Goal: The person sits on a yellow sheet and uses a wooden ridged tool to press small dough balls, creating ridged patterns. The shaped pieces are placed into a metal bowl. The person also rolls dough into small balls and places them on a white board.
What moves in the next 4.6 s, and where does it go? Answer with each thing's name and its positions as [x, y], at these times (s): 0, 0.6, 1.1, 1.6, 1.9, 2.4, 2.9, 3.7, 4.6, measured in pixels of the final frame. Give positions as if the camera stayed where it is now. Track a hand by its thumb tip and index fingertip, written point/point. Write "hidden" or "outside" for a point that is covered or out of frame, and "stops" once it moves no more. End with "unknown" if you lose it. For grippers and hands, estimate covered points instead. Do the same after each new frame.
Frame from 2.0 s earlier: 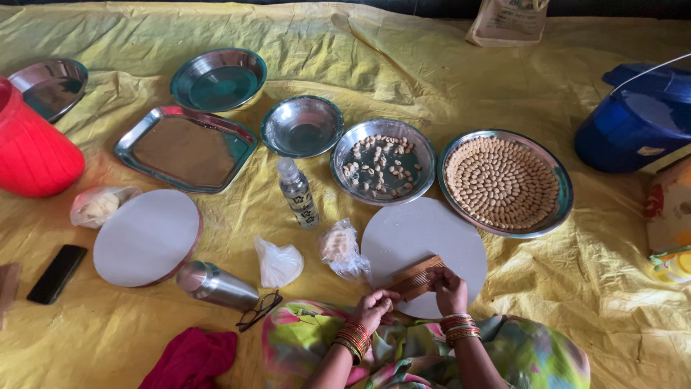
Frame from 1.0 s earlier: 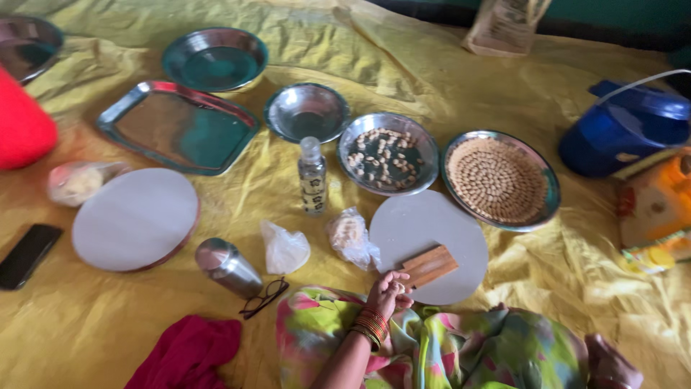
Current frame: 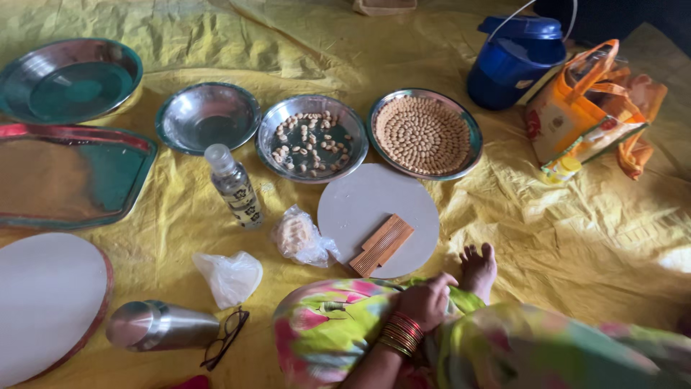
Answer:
wooden ridged tool: [381, 245] [381, 245] [381, 245] [381, 245] [381, 245] [381, 245] [381, 245] [381, 245] [390, 233]
left hand: [446, 289]/[452, 284] [437, 289]/[440, 281] [423, 296]/[424, 287] [408, 278]/[406, 269] [402, 277]/[401, 269] [407, 295]/[408, 269] [402, 282]/[398, 265] [375, 247]/[365, 251] [402, 244]/[375, 232]
right hand: [487, 244]/[481, 235] [483, 257]/[473, 251] [472, 280]/[466, 276] [465, 271]/[461, 266] [461, 269]/[455, 261] [614, 200]/[605, 190] [483, 167]/[475, 163] [431, 213]/[426, 211] [409, 221]/[404, 219]

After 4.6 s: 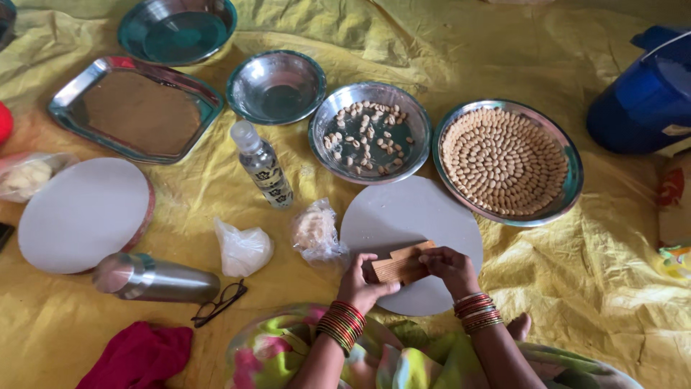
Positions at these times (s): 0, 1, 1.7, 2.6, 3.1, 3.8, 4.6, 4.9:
small dough piece: hidden [407, 264] [414, 262] [422, 262] hidden hidden hidden hidden
left hand: [398, 286]/[377, 259] [383, 263]/[380, 275] [383, 267]/[379, 275] [377, 275]/[365, 285] [366, 274]/[351, 279] [382, 280]/[378, 242] [383, 265]/[399, 278] [387, 270]/[395, 276]
right hand: [429, 260]/[425, 254] [408, 264]/[408, 260] [417, 261]/[417, 257] [432, 263]/[430, 260] [416, 264]/[422, 259] [405, 279]/[396, 256] [395, 282]/[396, 274] [400, 281]/[395, 268]

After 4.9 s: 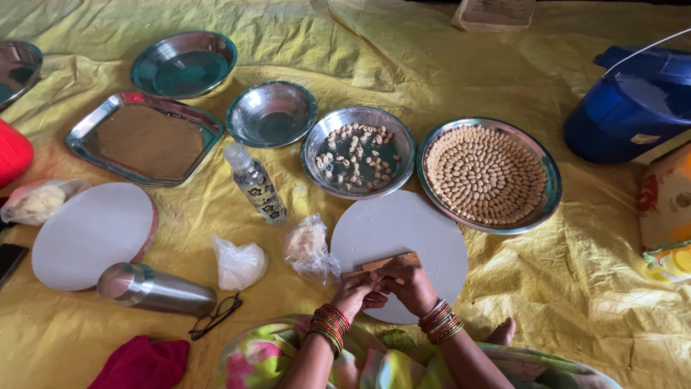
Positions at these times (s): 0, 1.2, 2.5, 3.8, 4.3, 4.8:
pale dough lump: hidden hidden [379, 289] [363, 286] stops
left hand: [373, 276]/[382, 282] [385, 296]/[392, 281] [384, 293]/[393, 284] [374, 280]/[379, 286] [375, 288]/[381, 283] [375, 276]/[375, 283]
right hand: [383, 283]/[377, 271] [420, 256]/[416, 252] [418, 252]/[412, 252] [412, 261]/[409, 267] [401, 264]/[411, 269] [413, 262]/[409, 254]

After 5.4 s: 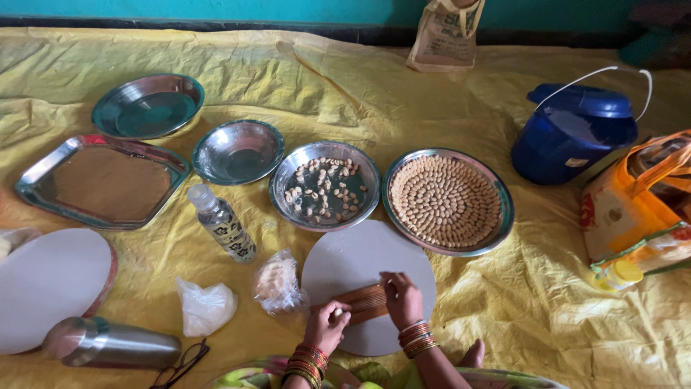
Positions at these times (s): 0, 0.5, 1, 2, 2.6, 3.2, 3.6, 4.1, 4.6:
left hand: [349, 313]/[351, 312] [343, 313]/[344, 304] [328, 309]/[333, 297] [326, 312]/[311, 311] [328, 298]/[325, 311] [328, 296]/[320, 313] [330, 297]/[318, 315] stops
right hand: [387, 283]/[381, 274] [382, 285]/[382, 284] [385, 287]/[382, 282] [387, 297]/[381, 287] [393, 292]/[388, 283] [387, 299]/[388, 294] [396, 286]/[395, 280] [394, 282]/[392, 276] [369, 309]/[369, 302]

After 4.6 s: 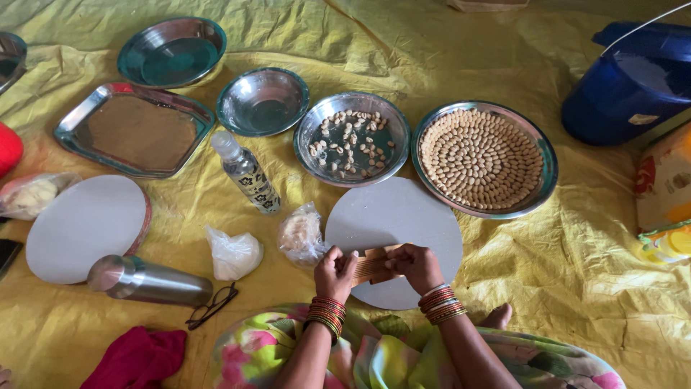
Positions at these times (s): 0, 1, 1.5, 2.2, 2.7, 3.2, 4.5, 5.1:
small dough piece: hidden [380, 267] [385, 266] [391, 268] [396, 269] [403, 265] hidden [384, 270]
left hand: [355, 253]/[342, 268] [349, 254]/[334, 267] [348, 253]/[333, 268] [344, 256]/[331, 271] [338, 257]/[328, 275] [339, 260]/[331, 276] [346, 257]/[337, 276] [350, 257]/[343, 275]
right hand: [391, 265]/[391, 258] [383, 266]/[385, 263] [388, 264]/[390, 265] [397, 268]/[401, 269] [404, 267]/[399, 266] [406, 261]/[402, 262] [388, 268]/[384, 264] [389, 266]/[389, 265]

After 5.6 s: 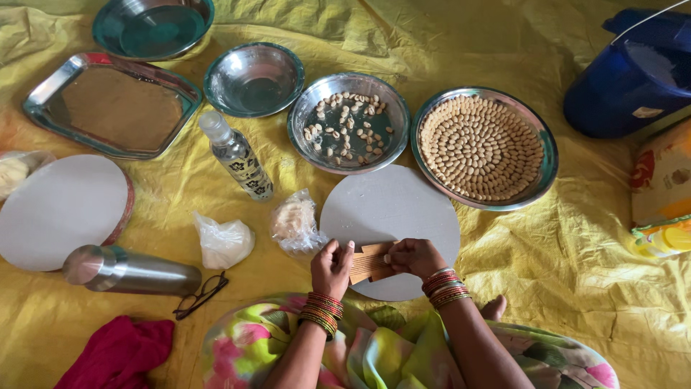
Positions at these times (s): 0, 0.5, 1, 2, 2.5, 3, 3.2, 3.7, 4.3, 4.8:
wooden ridged tool: [369, 263] [373, 264] [375, 265] [377, 268] stops
left hand: [351, 243]/[339, 262] [351, 245]/[339, 264] [349, 246]/[337, 265] [338, 244]/[329, 261] [337, 255]/[330, 261] [351, 246]/[350, 260] [356, 245]/[365, 255] [365, 258]/[369, 265] [361, 264]/[363, 265] [360, 269]/[365, 267]
right hand: [390, 254]/[390, 254] [397, 255]/[396, 256] [399, 259]/[401, 260] [407, 254]/[405, 256] [407, 263]/[409, 261] [391, 251]/[382, 233] [367, 279]/[362, 267] [372, 269]/[370, 260] [369, 274]/[371, 262] [373, 270]/[375, 260]

